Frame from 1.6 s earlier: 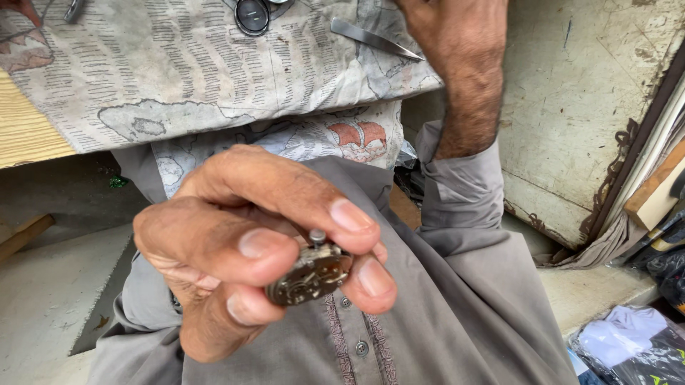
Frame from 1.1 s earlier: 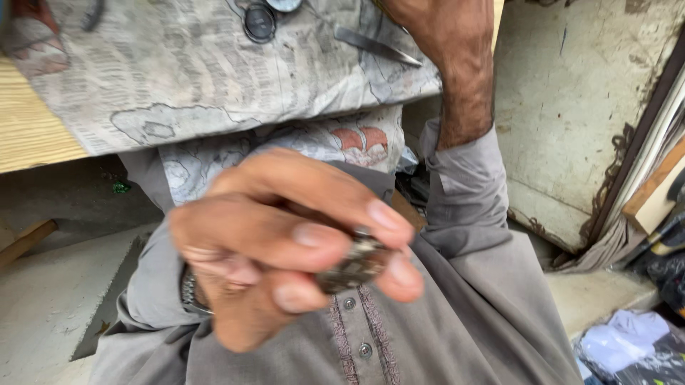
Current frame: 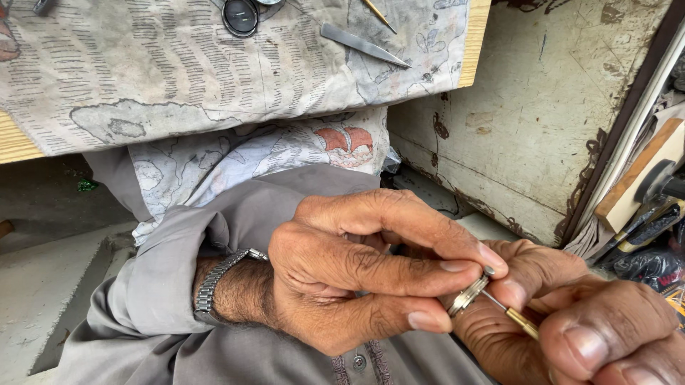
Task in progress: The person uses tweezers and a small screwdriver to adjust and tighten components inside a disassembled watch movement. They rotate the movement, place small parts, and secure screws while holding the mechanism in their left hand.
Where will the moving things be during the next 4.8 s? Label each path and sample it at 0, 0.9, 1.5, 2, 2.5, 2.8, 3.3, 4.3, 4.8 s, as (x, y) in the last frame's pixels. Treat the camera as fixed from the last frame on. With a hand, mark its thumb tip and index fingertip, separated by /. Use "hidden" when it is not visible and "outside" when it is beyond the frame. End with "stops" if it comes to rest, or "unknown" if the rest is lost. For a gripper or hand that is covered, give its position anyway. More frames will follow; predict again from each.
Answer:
round metal watch movement: (469, 294) (461, 271) (475, 288) (478, 297) (478, 294) (474, 284) (465, 273) (465, 272) (461, 256)
small brass screwdriver: (529, 326) (554, 320) (543, 333) (543, 345) (545, 337) (545, 331) (576, 332) (517, 191) (470, 223)
left hand: (436, 318)/(455, 278) (440, 298)/(456, 260) (446, 309)/(464, 271) (447, 318)/(465, 273) (449, 319)/(464, 274) (444, 304)/(462, 268) (439, 299)/(455, 267) (422, 265)/(457, 242) (417, 242)/(444, 204)
right hand: (515, 342)/(618, 337) (528, 335)/(618, 325) (555, 345)/(614, 331) (572, 353)/(608, 350) (562, 321)/(587, 317) (535, 340)/(598, 325) (547, 316)/(546, 293) (514, 280)/(507, 229) (487, 271)/(472, 254)

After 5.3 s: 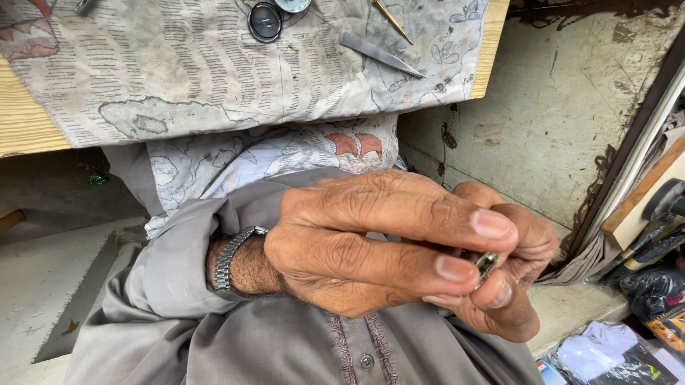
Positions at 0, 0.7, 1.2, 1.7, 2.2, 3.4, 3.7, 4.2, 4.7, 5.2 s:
round metal watch movement: (484, 265) (485, 288) (485, 295) (481, 293) (479, 292) (477, 284) (482, 289) (484, 283) stops
small brass screwdriver: (511, 271) (549, 340) (542, 337) (532, 326) (533, 327) (560, 345) (567, 348) (590, 343) (577, 343) (569, 329)
left hand: (524, 291)/(482, 273) (451, 303)/(480, 258) (452, 303)/(478, 270) (449, 307)/(476, 271) (452, 306)/(475, 272) (457, 302)/(475, 274) (460, 303)/(479, 277) (459, 291)/(479, 270) (456, 292)/(479, 263) (453, 288)/(479, 262)
right hand: (507, 287)/(481, 258) (583, 347)/(669, 336) (608, 356)/(635, 363) (568, 354)/(642, 355) (582, 369)/(645, 365) (575, 330)/(612, 328) (574, 308)/(590, 306) (605, 307)/(627, 309) (630, 312)/(655, 316) (625, 315)/(646, 323)

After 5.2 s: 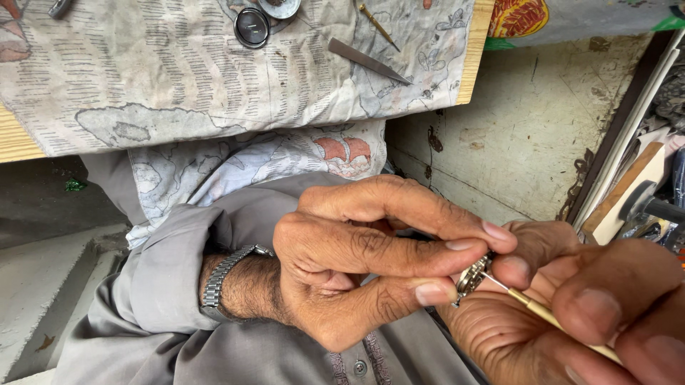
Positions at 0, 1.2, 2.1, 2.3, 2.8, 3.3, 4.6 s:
round metal watch movement: (473, 275) (421, 185) (239, 2) outside outside outside outside
small brass screwdriver: (557, 322) hidden hidden (506, 47) (441, 15) hidden (453, 14)
silver eye loupe: hidden hidden (600, 262) (460, 10) outside outside outside
left hand: (443, 284)/(468, 257) (382, 189)/(405, 179) outside outside outside outside outside
right hand: (610, 306)/(630, 313) (636, 330)/(662, 343) (531, 169)/(622, 160) (436, 28)/(499, 4) (388, 6)/outside outside outside

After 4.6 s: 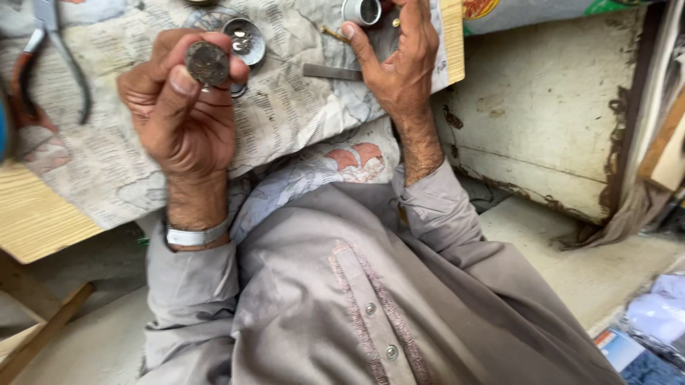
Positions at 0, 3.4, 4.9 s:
round metal watch movement: (207, 64) (287, 186) (377, 318)
small brass screwdriver: (396, 22) (429, 71) (399, 129)
left hand: (185, 78)/(192, 56) (255, 208)/(259, 186) (356, 320)/(360, 295)
right hand: (344, 27)/outside (393, 90)/(418, 63) (407, 129)/(417, 75)

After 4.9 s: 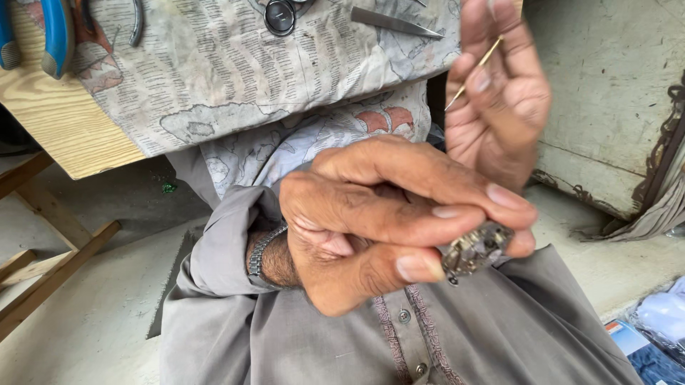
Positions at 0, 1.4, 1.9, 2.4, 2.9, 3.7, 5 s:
round metal watch movement: (474, 250) (476, 232) (478, 231) (476, 228) (478, 220) (466, 231) (368, 163)
small brass screwdriver: (474, 73) (592, 307) (600, 305) (603, 300) (605, 291) (581, 289) hidden
left hand: (436, 254)/(470, 217) (436, 245)/(463, 214) (438, 239)/(457, 215) (438, 240)/(458, 209) (446, 234)/(468, 202) (424, 238)/(452, 215) (312, 184)/(343, 144)
right hand: (488, 71)/(509, 10) (561, 266)/(529, 268) (548, 258)/(518, 256) (550, 253)/(553, 271) (534, 248)/(563, 284) (519, 257)/(541, 293) (384, 109)/(392, 109)

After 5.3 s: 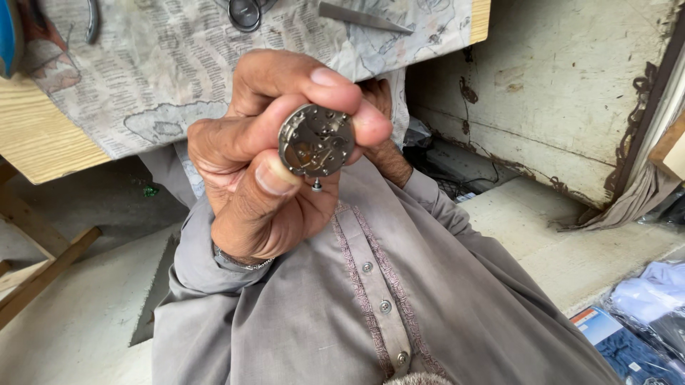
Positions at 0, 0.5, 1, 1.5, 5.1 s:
round metal watch movement: (316, 140) (324, 148) (337, 142) (335, 136) (407, 197)
left hand: (266, 169)/(287, 122) (279, 171)/(303, 142) (293, 157)/(314, 128) (294, 155)/(311, 126) (382, 207)/(397, 170)
right hand: (328, 102)/(342, 105) (333, 99)/(347, 102) (331, 90)/(346, 95) (341, 116)/(353, 117) unknown

